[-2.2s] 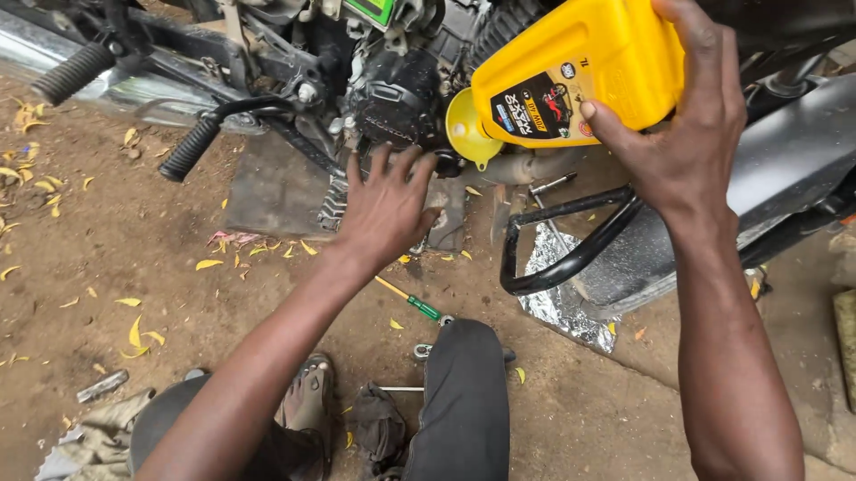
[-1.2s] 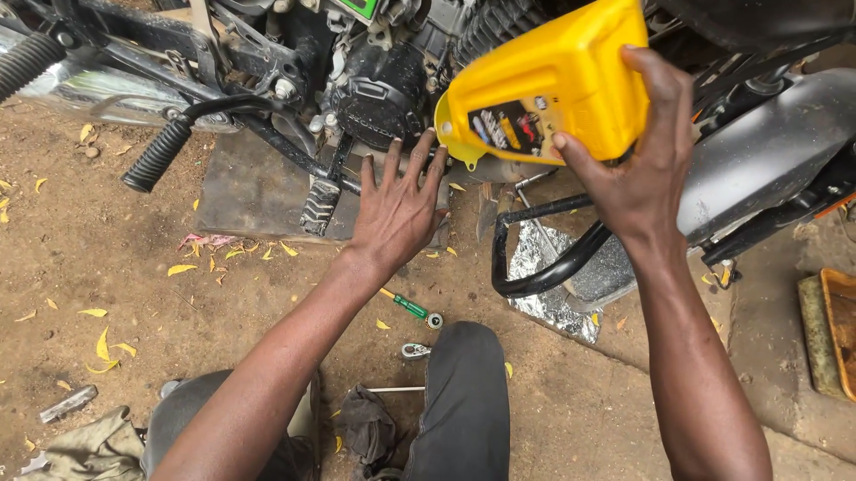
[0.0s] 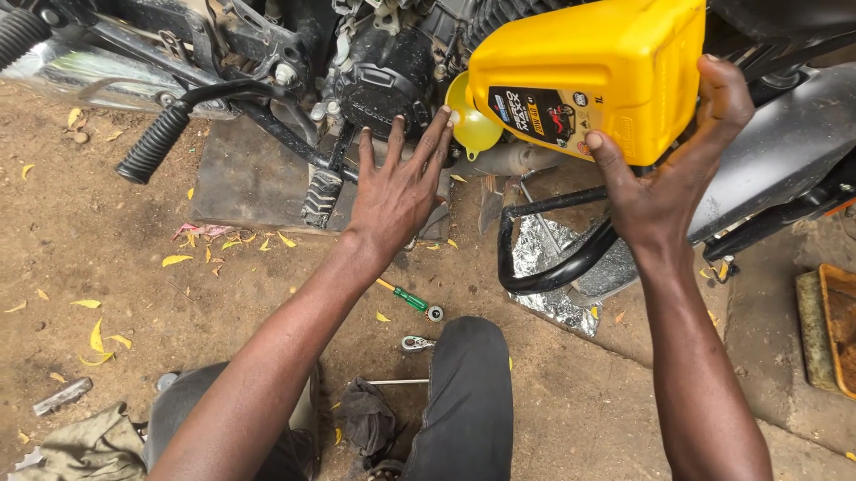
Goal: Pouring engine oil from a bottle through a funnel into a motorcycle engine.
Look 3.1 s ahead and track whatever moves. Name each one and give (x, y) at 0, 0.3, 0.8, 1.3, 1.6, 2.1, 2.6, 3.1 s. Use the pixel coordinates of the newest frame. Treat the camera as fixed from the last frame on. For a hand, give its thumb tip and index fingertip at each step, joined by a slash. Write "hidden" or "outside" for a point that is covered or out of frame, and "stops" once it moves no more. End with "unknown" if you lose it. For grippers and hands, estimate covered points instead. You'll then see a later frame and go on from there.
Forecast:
yellow engine oil bottle: (588, 80) (590, 86) (574, 94) (598, 90) (593, 92) (597, 115) (592, 113) (594, 124)
left hand: (440, 205)/(448, 124) (439, 205)/(446, 125) (437, 194)/(446, 125) (432, 181)/(444, 126) (432, 186)/(444, 126) (429, 175)/(447, 123) stops
right hand: (585, 134)/(706, 83) (589, 141)/(698, 87) (581, 145)/(674, 91) (606, 149)/(706, 88) (604, 149)/(697, 88) (619, 155)/(715, 101) (614, 159)/(706, 101) (614, 166)/(706, 108)

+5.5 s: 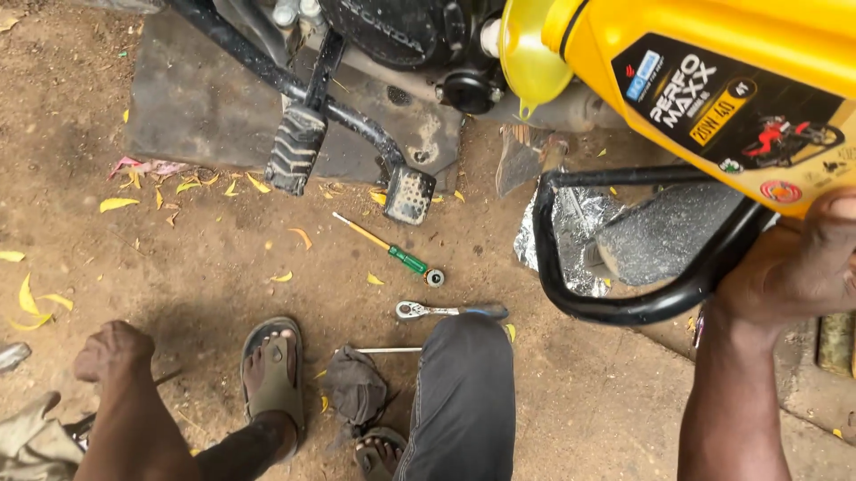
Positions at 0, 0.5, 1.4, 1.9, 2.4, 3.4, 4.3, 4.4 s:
yellow engine oil bottle: (716, 94) (724, 83) (745, 57) (823, 33) (746, 33) (796, 57) (755, 54) (825, 35)
black bottle cap: hidden (126, 353) (150, 252) (218, 254) (292, 272) (299, 263) (292, 274) (294, 261)
left hand: (129, 342)/(122, 348) (130, 349)/(111, 372) (175, 258)/(134, 239) (235, 249)/(204, 230) (292, 250)/(282, 224) (301, 259)/(290, 220) stops

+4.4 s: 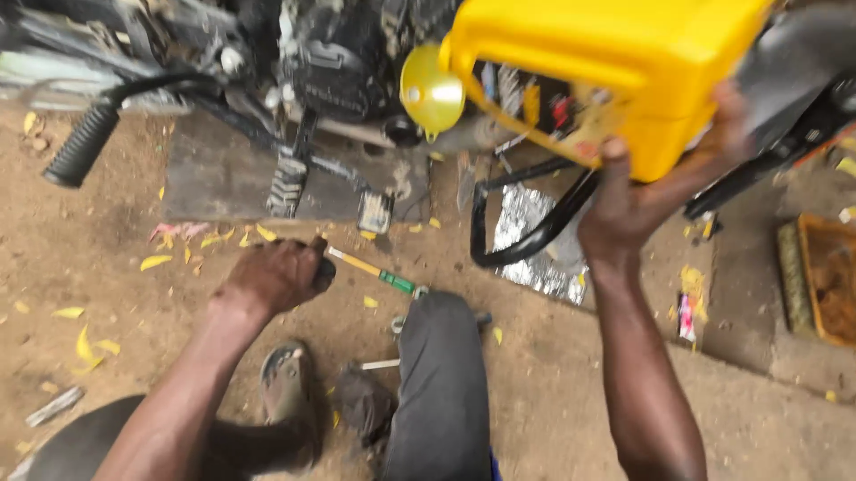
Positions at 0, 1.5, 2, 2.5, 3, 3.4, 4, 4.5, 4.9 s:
yellow engine oil bottle: (602, 73) (527, 70) (527, 73) (528, 77) (599, 65) (528, 108) (579, 138) (549, 154) (550, 154)
black bottle cap: (324, 273) hidden hidden hidden (311, 286) (316, 267) (364, 151) (377, 170) (371, 179)
left hand: (328, 275)/(317, 250) (318, 272)/(314, 258) (320, 285)/(312, 268) (318, 275)/(310, 262) (315, 291)/(304, 264) (316, 285)/(304, 259) (363, 183)/(355, 127) (369, 206)/(377, 138) (376, 220)/(382, 174)
right hand: (604, 139)/(704, 107) (562, 118)/(587, 78) unknown

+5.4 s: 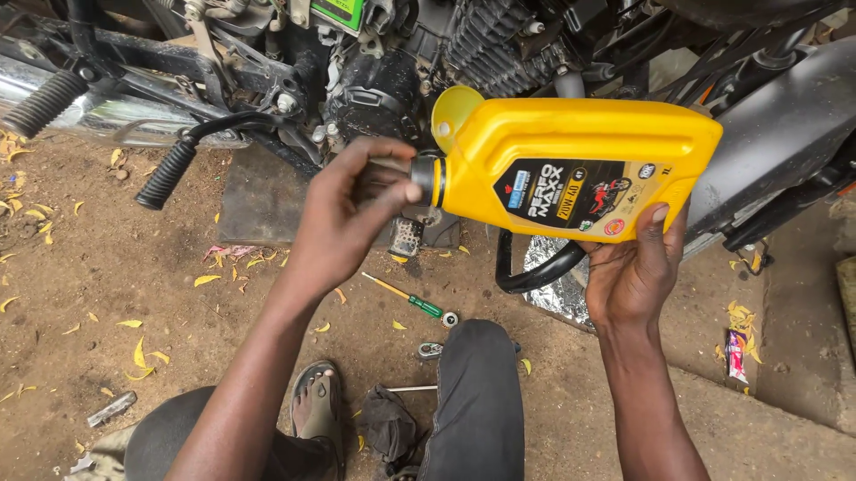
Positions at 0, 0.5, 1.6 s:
yellow engine oil bottle: (575, 167) (578, 169) (557, 197)
left hand: (427, 205)/(405, 127) (436, 212)/(410, 129) (440, 211)/(440, 152)
right hand: (667, 207)/(665, 159) (666, 211)/(666, 165) (652, 255)/(649, 218)

